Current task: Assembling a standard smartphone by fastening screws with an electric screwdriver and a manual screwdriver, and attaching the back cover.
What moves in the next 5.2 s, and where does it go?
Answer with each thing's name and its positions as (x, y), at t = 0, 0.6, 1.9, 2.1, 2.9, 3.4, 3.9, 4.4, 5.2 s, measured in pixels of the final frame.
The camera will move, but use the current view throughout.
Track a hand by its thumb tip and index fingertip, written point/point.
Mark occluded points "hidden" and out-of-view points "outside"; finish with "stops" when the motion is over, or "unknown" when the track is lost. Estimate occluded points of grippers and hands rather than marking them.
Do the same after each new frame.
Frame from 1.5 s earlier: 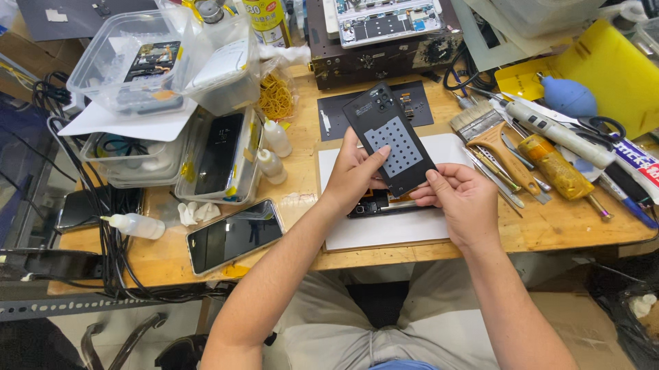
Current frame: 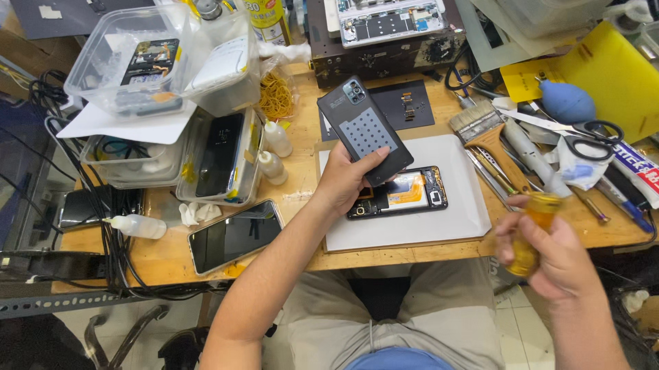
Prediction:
black phone back cover with gray dotted patch: (364, 132) (364, 131) (364, 131) (366, 131) (379, 138) (384, 142) (390, 148) (393, 148) (397, 155)
yellow electric screwdriver: (531, 234) (456, 244) (457, 242) (458, 245) (447, 231) (447, 230) (449, 226) (450, 215) (463, 196)
left hand: (385, 150)/(378, 140) (388, 148)/(377, 140) (387, 151)/(378, 141) (385, 149)/(376, 138) (389, 152)/(385, 144) (393, 156)/(390, 144) (397, 164)/(396, 148) (401, 165)/(401, 148) (401, 166)/(405, 152)
right hand: (528, 220)/(508, 207) (434, 222)/(428, 189) (439, 223)/(432, 193) (438, 226)/(433, 195) (431, 211)/(429, 179) (429, 206)/(427, 174) (434, 201)/(434, 171) (437, 189)/(436, 158) (447, 175)/(458, 142)

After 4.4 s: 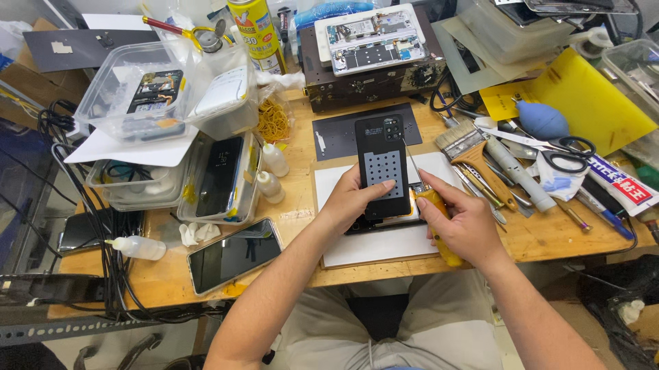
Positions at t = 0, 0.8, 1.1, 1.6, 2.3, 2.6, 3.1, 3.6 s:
black phone back cover with gray dotted patch: (383, 166) (387, 173) (375, 151) (408, 212) (379, 188) (382, 192) stops
yellow electric screwdriver: (439, 227) (450, 209) (436, 223) (482, 182) (438, 244) (434, 235) (435, 232) (435, 229)
left hand: (391, 182)/(391, 166) (391, 183)/(394, 170) (373, 158)/(384, 154) (372, 184)/(398, 189) (382, 165)/(374, 154) (385, 170)/(380, 154) (385, 172)/(382, 157) (389, 176)/(384, 160)
right hand: (425, 203)/(423, 174) (434, 189)/(442, 160) (411, 198)/(428, 182) (444, 177)/(436, 154) (416, 221)/(419, 180) (409, 215)/(412, 178) stops

